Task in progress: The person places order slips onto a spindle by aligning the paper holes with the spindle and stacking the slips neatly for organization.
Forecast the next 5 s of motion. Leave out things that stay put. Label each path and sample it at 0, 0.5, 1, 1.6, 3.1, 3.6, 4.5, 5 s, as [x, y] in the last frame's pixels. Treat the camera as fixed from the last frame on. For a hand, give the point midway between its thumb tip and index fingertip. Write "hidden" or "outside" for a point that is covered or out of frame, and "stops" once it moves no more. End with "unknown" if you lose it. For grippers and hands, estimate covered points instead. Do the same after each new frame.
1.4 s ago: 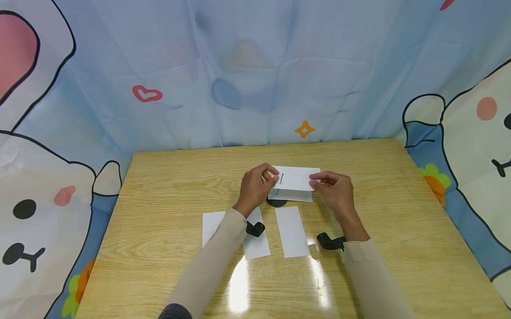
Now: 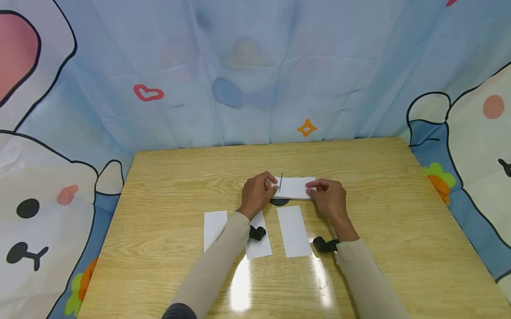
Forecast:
left hand: [291, 183] [290, 185] [289, 186] [289, 186] [291, 191] [299, 202] [302, 213] [301, 214]
right hand: [320, 187] [319, 188] [318, 188] [320, 189] [324, 193] [323, 207] [320, 233] [319, 243]

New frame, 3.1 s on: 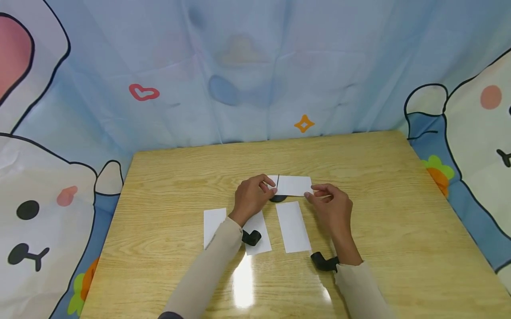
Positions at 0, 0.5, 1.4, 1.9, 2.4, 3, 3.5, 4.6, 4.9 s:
white paper slip: [293, 227] [293, 227] [293, 227] [296, 230] [298, 230] [299, 230] [301, 229] [306, 225] [308, 224]
left hand: [289, 188] [297, 198] [300, 209] [299, 210] [302, 212] stops
right hand: [322, 189] [321, 203] [319, 228] [318, 239] [321, 239] [324, 236] [327, 236] [339, 229] [339, 226]

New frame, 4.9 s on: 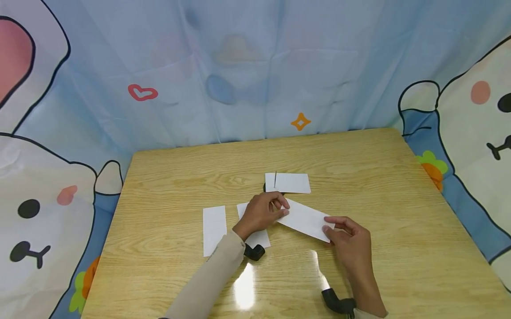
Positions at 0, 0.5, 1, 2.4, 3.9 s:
white paper slip: [305, 220] [306, 214] [307, 208] [301, 187] [295, 166]
left hand: [301, 209] [300, 205] [299, 203] [293, 186] [287, 166]
right hand: [336, 222] [338, 214] [339, 208] [333, 184] [326, 162]

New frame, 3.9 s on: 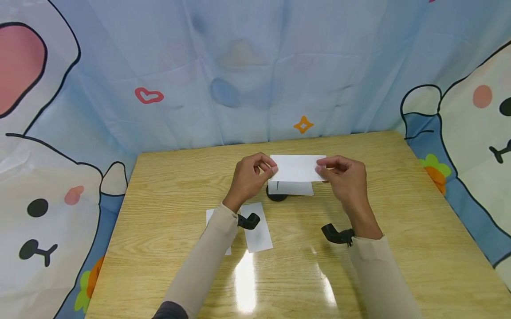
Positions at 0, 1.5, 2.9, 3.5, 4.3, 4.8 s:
white paper slip: [298, 167] [295, 169] [291, 177] [291, 182] stops
left hand: [290, 168] [289, 168] [288, 176] [288, 180] stops
right hand: [328, 164] [324, 166] [320, 174] [319, 179] stops

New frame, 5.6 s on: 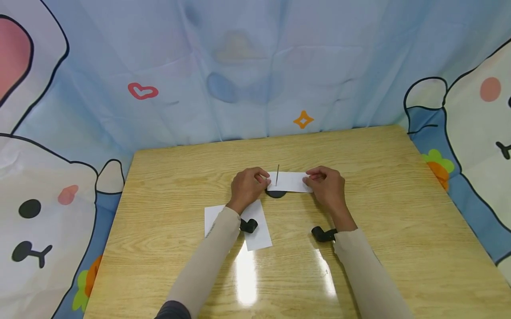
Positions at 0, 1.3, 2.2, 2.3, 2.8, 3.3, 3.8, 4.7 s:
left hand: [284, 178] [280, 185] [275, 195] [274, 196] [274, 201] stops
right hand: [318, 176] [303, 188] [285, 210] [284, 212] [279, 220] [276, 227] stops

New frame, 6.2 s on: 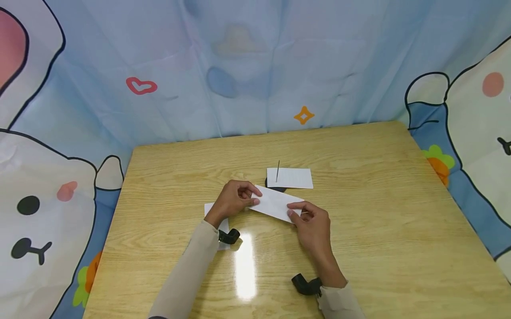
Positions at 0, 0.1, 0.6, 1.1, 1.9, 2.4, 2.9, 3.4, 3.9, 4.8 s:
white paper slip: [275, 203] [276, 202] [282, 195] [286, 186] [293, 170] [295, 163] [296, 158] [297, 156] [296, 156] [295, 162]
left hand: [275, 198] [275, 197] [277, 192] [279, 184] [285, 171] [286, 163] [288, 159] [290, 157] [290, 156] [291, 161]
right hand: [301, 208] [302, 207] [307, 198] [312, 188] [319, 170] [322, 162] [323, 157] [323, 155] [322, 156] [321, 162]

